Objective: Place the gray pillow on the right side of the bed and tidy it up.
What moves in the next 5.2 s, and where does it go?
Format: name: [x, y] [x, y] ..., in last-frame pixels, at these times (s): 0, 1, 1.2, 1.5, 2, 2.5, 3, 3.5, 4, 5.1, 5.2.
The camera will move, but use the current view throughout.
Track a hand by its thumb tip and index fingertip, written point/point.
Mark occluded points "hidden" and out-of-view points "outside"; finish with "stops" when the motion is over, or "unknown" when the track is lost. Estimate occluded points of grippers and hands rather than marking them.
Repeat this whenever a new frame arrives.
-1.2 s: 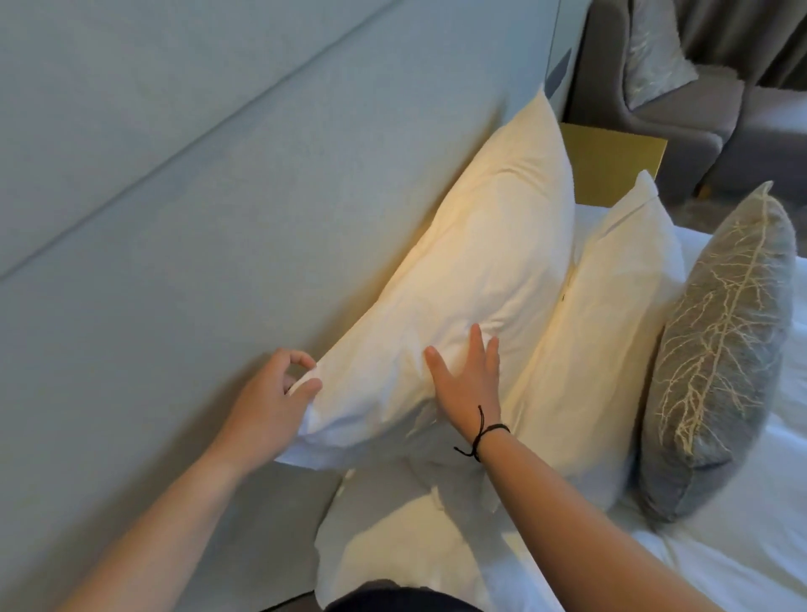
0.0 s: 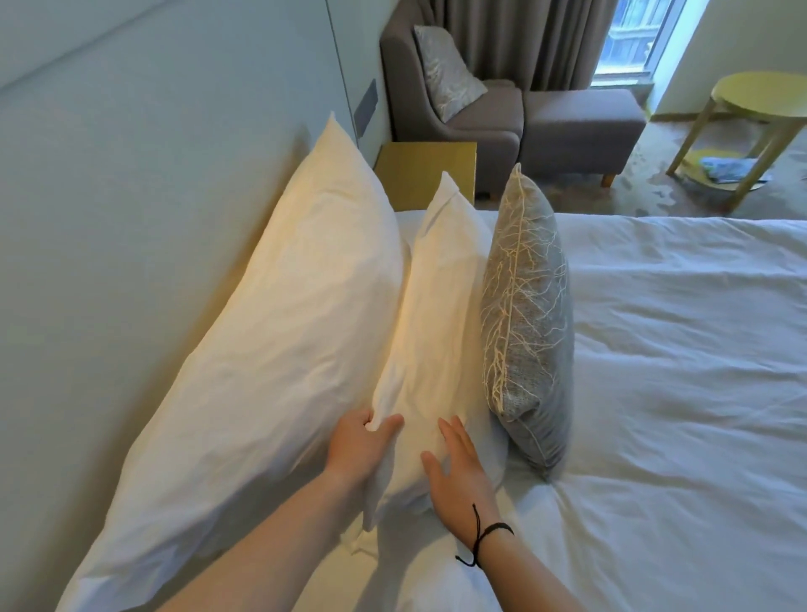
gray branch-patterned pillow: [527, 322] [527, 322] [527, 322] [527, 322] [527, 322] [527, 322] [527, 322] [527, 322] [527, 322] [493, 327] [481, 318]
smaller white pillow: [438, 353] [439, 372] [434, 373] [435, 370] [440, 339] [444, 316] [445, 307] [430, 317] [415, 271] stops
left hand: [397, 415]/[383, 435] [367, 445]/[346, 478] [352, 458]/[340, 479] [351, 481]/[340, 482] [416, 298]/[411, 292] [445, 230]/[454, 198] [427, 197]/[414, 193] [397, 205]/[408, 203] [501, 270]/[473, 274] [456, 305]/[452, 324] [438, 296]/[435, 316]
right hand: [424, 451]/[440, 417] [377, 438]/[415, 393] [363, 439]/[392, 391] [363, 456]/[385, 403] [403, 355]/[421, 321] [428, 309]/[442, 281] [410, 334]/[443, 300] [371, 401]/[406, 360] [459, 325]/[461, 301] [526, 316]/[530, 318] [508, 309]/[512, 314]

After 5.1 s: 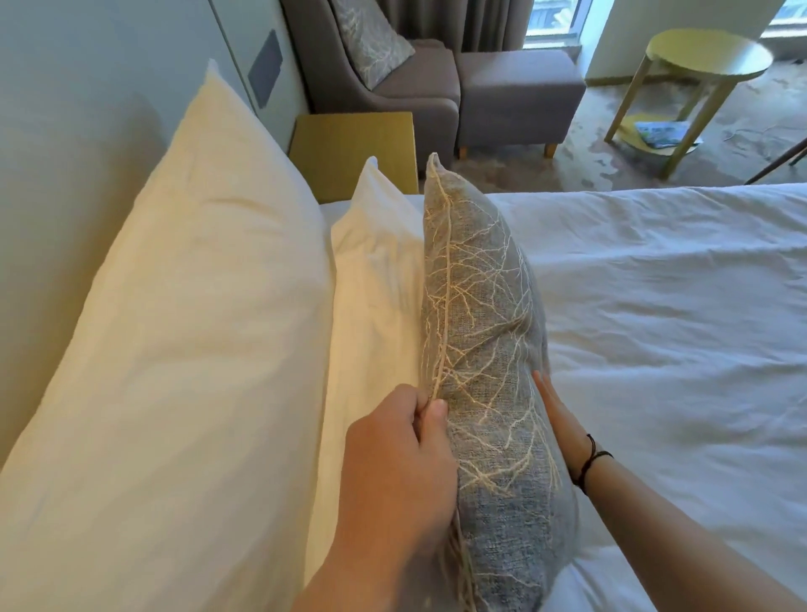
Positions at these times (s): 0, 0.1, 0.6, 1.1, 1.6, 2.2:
gray branch-patterned pillow: [489, 391] [471, 383] [454, 387] [480, 371] [484, 392] [509, 397]
smaller white pillow: [373, 372] [373, 372] [373, 372] [354, 491] [347, 607] outside
left hand: [440, 394]/[437, 435] [406, 389]/[407, 431] [388, 391]/[383, 426] outside outside outside
right hand: [534, 366]/[528, 354] [508, 360]/[504, 351] [497, 364]/[501, 357] [421, 454]/[503, 362] [426, 518]/[473, 377] [524, 535]/[506, 406]

